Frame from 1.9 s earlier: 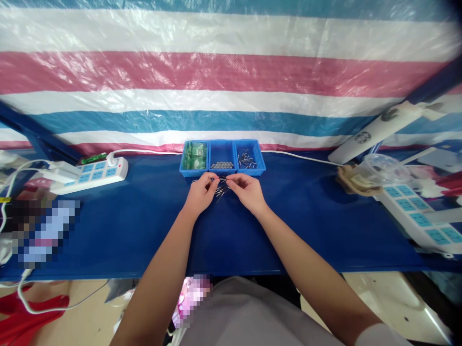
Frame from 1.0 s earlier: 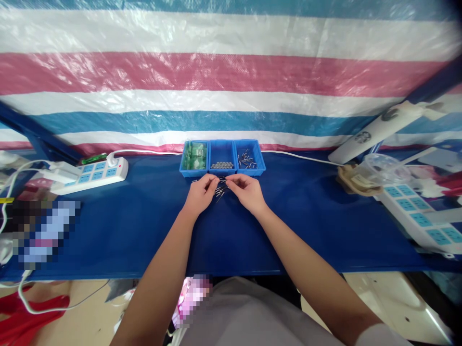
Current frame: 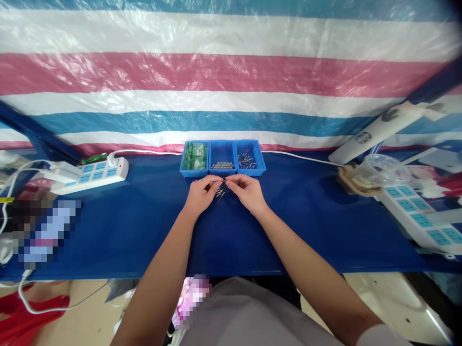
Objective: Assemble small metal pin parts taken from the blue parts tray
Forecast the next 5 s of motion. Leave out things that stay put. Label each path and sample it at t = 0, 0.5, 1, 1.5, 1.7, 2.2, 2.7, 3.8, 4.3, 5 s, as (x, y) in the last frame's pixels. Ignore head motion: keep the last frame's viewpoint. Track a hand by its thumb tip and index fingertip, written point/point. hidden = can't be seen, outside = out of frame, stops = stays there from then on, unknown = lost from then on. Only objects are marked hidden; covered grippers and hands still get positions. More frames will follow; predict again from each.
left hand: (220, 182)/(222, 181) (222, 184)/(222, 177) (219, 182)/(219, 188) (221, 184)/(221, 185) (220, 183)/(219, 190) (220, 182)/(221, 180) (220, 182)/(217, 191) (220, 183)/(218, 193) (219, 182)/(220, 187) (219, 181)/(217, 190)

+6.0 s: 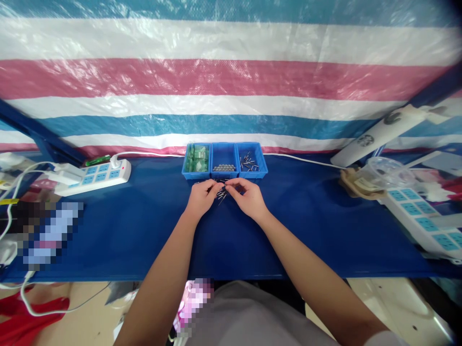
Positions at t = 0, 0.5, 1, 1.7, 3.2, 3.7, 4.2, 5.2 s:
small metal pin: (225, 184) (226, 183) (226, 184) (226, 184) (226, 183) (229, 182) (229, 182) (239, 177)
left hand: (221, 183)/(219, 193) (222, 185)/(222, 183) (222, 185)/(221, 187) (223, 185)/(223, 187) (224, 186)/(224, 185) (223, 185)/(224, 183) (221, 185)/(222, 184) (221, 184)/(222, 188)
right hand: (227, 186)/(226, 184) (229, 183)/(226, 189) (228, 183)/(226, 186) (227, 183)/(227, 185) (227, 185)/(226, 184) (230, 181)/(228, 186) (231, 179)/(230, 188) (240, 176)/(240, 176)

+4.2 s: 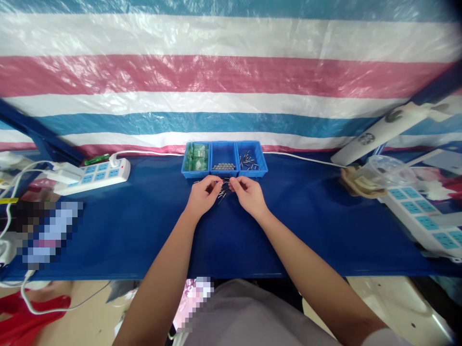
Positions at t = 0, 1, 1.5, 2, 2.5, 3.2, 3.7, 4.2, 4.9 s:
small metal pin: (229, 181) (239, 176) hidden hidden hidden hidden hidden hidden hidden
small metal pin: hidden (238, 192) (237, 189) (231, 185) (228, 183) stops
left hand: (221, 184)/(221, 183) (220, 183)/(222, 187) (221, 183)/(221, 188) (226, 188)/(226, 183) (222, 186)/(223, 186) (220, 182)/(216, 193) (220, 183)/(220, 182) (218, 181)/(219, 186) (221, 184)/(222, 183)
right hand: (231, 178)/(230, 187) (239, 175)/(240, 175) (239, 188)/(239, 186) (231, 189)/(233, 184) (230, 183)/(230, 182) (227, 186)/(227, 183) (228, 183)/(228, 180) stops

